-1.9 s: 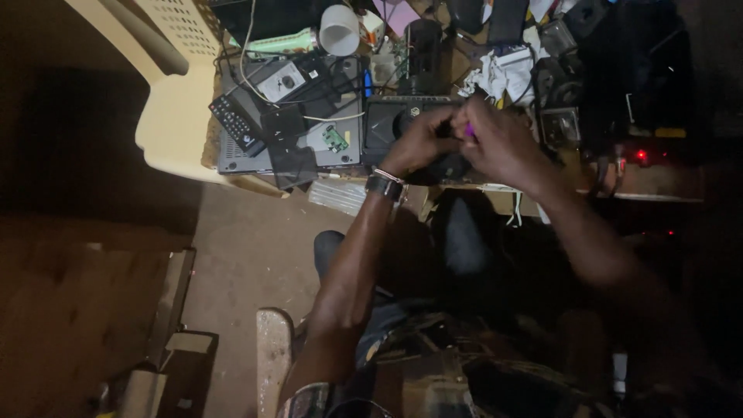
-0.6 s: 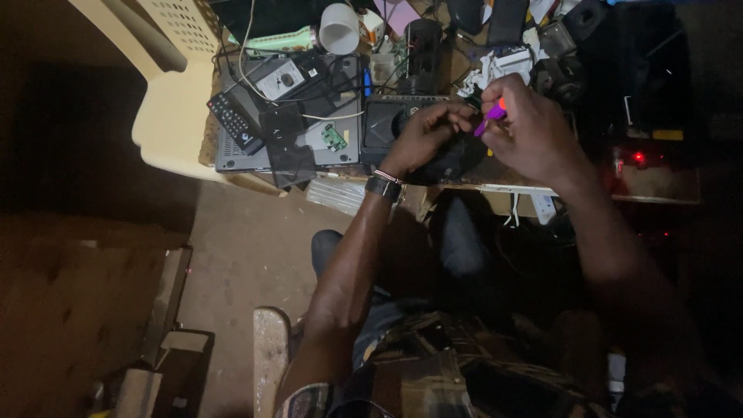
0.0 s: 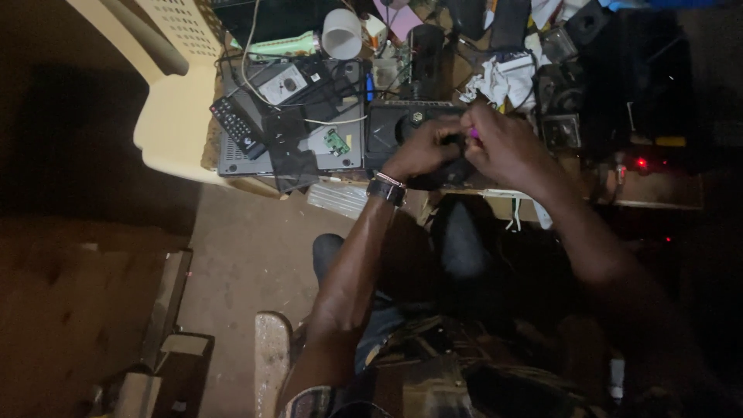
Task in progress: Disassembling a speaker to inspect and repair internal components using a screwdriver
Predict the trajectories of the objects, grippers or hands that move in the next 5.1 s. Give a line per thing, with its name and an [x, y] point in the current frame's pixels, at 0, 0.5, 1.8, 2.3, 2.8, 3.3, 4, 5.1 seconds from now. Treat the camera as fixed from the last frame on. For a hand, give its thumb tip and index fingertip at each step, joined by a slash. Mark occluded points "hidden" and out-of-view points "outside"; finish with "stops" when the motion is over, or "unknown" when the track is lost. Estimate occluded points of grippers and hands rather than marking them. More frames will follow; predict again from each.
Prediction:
purple and orange screwdriver: [474, 132] [477, 130] [485, 126] [486, 125] [476, 131] [478, 129] [481, 133] [497, 117]
left hand: [461, 150]/[473, 145] [468, 153]/[471, 139] [458, 132]/[479, 119] [458, 132]/[479, 118] [465, 142]/[476, 134] [469, 138]/[477, 139] [459, 131]/[471, 122] [458, 130]/[472, 120]
right hand: [465, 142]/[470, 125] [463, 134]/[478, 120] [485, 142]/[479, 114] [484, 138]/[481, 111] [467, 148]/[468, 121] [461, 139]/[473, 116] [475, 141]/[471, 114] [484, 125]/[490, 97]

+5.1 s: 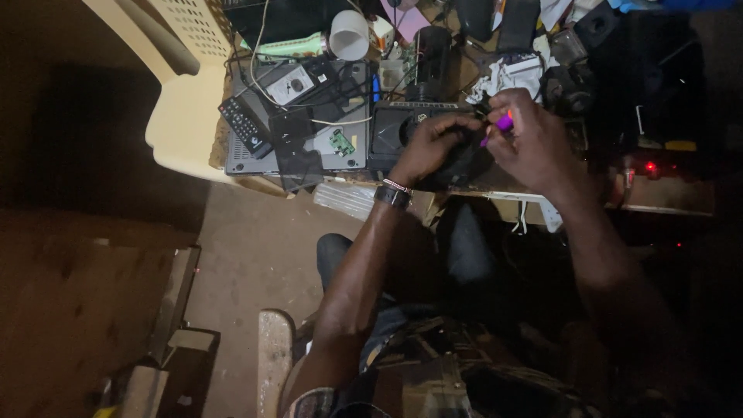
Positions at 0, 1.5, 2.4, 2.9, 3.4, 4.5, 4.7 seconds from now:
purple and orange screwdriver: [502, 124] [481, 137] [493, 135] [495, 133] [482, 138] [502, 126] [543, 103]
right hand: [488, 132]/[495, 105] [469, 149]/[477, 130] [493, 149]/[487, 121] [494, 147]/[491, 120] [479, 149]/[475, 121] [495, 133]/[498, 107] [529, 105]/[537, 94]

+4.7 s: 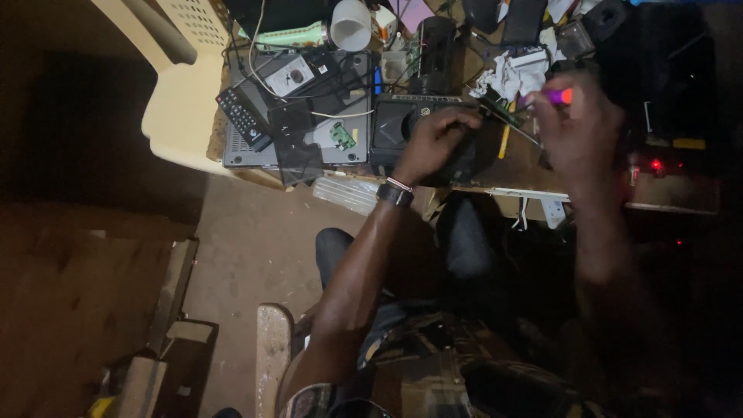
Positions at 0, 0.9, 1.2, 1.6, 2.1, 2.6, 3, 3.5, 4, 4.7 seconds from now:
purple and orange screwdriver: [550, 98] [525, 154] hidden hidden hidden hidden hidden hidden hidden hidden
black speaker casing half with driver: [426, 134] [431, 134] [436, 136] [436, 130] [440, 130] [445, 121] [445, 120] [443, 123] [464, 108] [464, 96]
black hollow speaker casing half: hidden hidden hidden hidden hidden [439, 170] [439, 170] [438, 167] [437, 156] [427, 155]
left hand: [464, 130]/[479, 125] [387, 131]/[375, 126] [391, 138]/[381, 126] [389, 144]/[375, 126] [395, 140]/[375, 124] [407, 107]/[389, 112] [371, 135]/[372, 142] [427, 161]/[424, 170] [426, 155]/[397, 166] [407, 148]/[394, 161]
right hand: [536, 100]/[544, 89] [452, 134]/[475, 125] [458, 133]/[475, 111] [456, 164]/[491, 99] [466, 157]/[494, 93] [469, 167]/[480, 91] [478, 149]/[483, 94] [471, 153]/[487, 106] [483, 143]/[511, 97] [484, 128]/[509, 91]

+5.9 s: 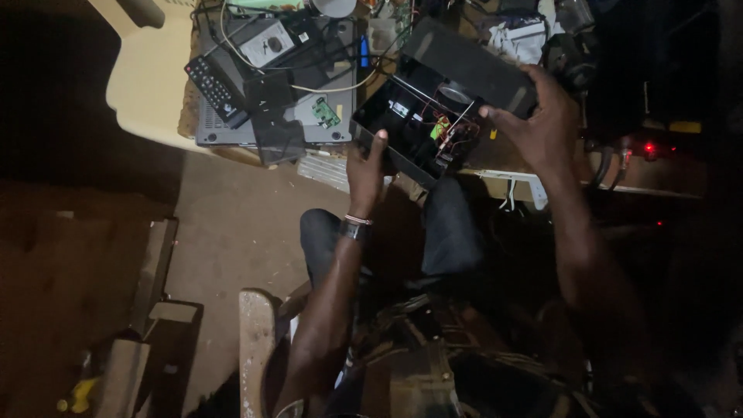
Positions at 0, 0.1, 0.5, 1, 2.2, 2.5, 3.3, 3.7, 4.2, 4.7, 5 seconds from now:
black speaker casing half with driver: [469, 70] [467, 71] [471, 71] [491, 77] [511, 84] [514, 84] [518, 71] [512, 73] [505, 67] [460, 71] [452, 69]
black hollow speaker casing half: [412, 131] [412, 131] [415, 131] [424, 133] [434, 139] [430, 142] [434, 118] [433, 108] [436, 107] [428, 110] [427, 107]
green circuit board with red wires: [450, 146] [450, 146] [451, 150] [460, 155] [458, 157] [456, 161] [477, 145] [469, 139] [463, 143] [449, 146] [450, 148]
left hand: [382, 135]/[378, 131] [381, 136]/[370, 136] [382, 138]/[367, 131] [391, 144]/[381, 142] [414, 80]/[407, 71] [403, 71]/[393, 75] [435, 114]/[371, 97] [423, 113]/[371, 89] [420, 118]/[372, 93] [405, 125]/[372, 99] [403, 125]/[372, 99]
right hand: [483, 109]/[516, 70] [481, 109]/[514, 71] [485, 113]/[523, 68] [501, 116]/[536, 82] [513, 126]/[555, 107] [516, 125]/[555, 110] [530, 109]/[561, 95] [521, 120]/[563, 92] [507, 118]/[558, 88] [485, 117]/[524, 68] [483, 106]/[509, 51]

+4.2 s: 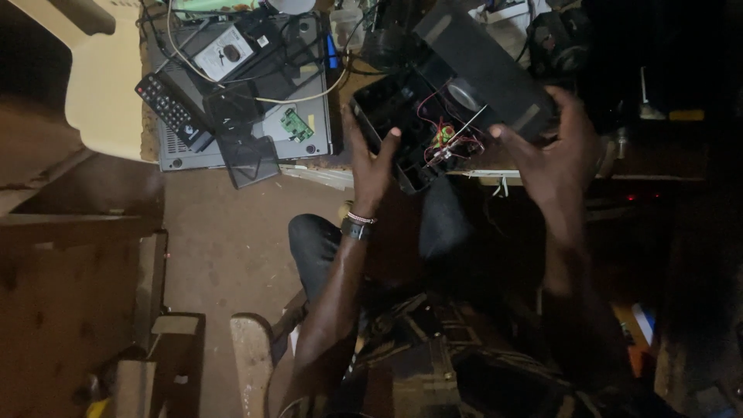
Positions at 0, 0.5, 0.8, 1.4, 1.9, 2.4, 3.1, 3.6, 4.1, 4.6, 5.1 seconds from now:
black speaker casing half with driver: [485, 70] [436, 80] [427, 79] [415, 90] [410, 92] [409, 103] [411, 104] [410, 105] [409, 107] [411, 93] [409, 96]
black hollow speaker casing half: [411, 125] [401, 134] [397, 139] [416, 175] stops
green circuit board with red wires: [447, 151] [432, 154] stops
left hand: [397, 129]/[343, 103] [382, 137]/[344, 109] [379, 138]/[343, 109] [390, 165]/[379, 158] [415, 172]/[414, 172] [396, 172]/[398, 164] [356, 115]/[332, 75] [357, 118]/[331, 76] [357, 118]/[338, 91] [358, 105]/[351, 88] [359, 105]/[346, 84]
right hand: [492, 127]/[546, 91] [467, 130]/[506, 73] [464, 118]/[489, 55] [451, 134]/[481, 64] [444, 136]/[476, 71] [448, 150]/[479, 74] [479, 153]/[501, 125] [451, 174]/[457, 157] [461, 174]/[461, 152] [462, 181]/[464, 160] [479, 175]/[485, 154]

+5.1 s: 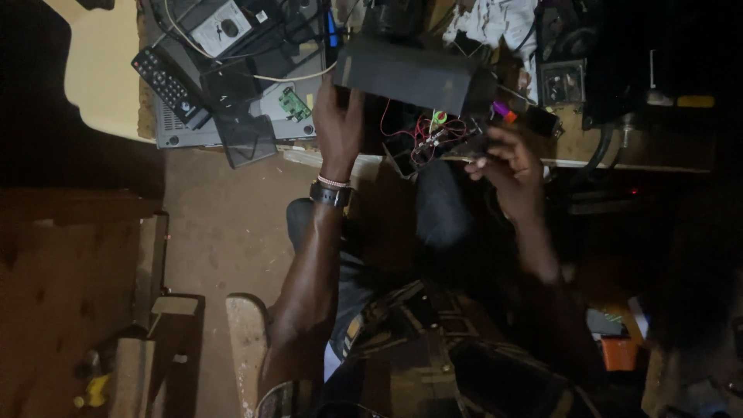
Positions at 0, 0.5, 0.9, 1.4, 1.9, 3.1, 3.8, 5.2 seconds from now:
purple and orange screwdriver: [503, 110] [503, 110] [503, 110] [503, 110] [503, 110] [503, 110] [503, 110] [519, 110]
black speaker casing half with driver: [411, 75] [413, 84] [410, 91] [407, 98] [414, 89] [411, 92] [412, 100] [412, 100]
green circuit board with red wires: [430, 142] [430, 142] [430, 142] [428, 147] [433, 139] [419, 137] [418, 148] [418, 151]
left hand: [358, 82]/[346, 60] [354, 88]/[352, 92] [356, 103]/[350, 91] [414, 161]/[406, 151] [417, 152]/[418, 149] [401, 135]/[403, 136] [392, 135]/[393, 138] [391, 137]/[390, 143]
right hand: [479, 159]/[487, 138] [469, 136]/[510, 94] [477, 125]/[476, 67] [464, 122]/[475, 74] [478, 120]/[489, 65] [464, 116]/[482, 69] [448, 167]/[456, 154] [526, 130]/[520, 116]

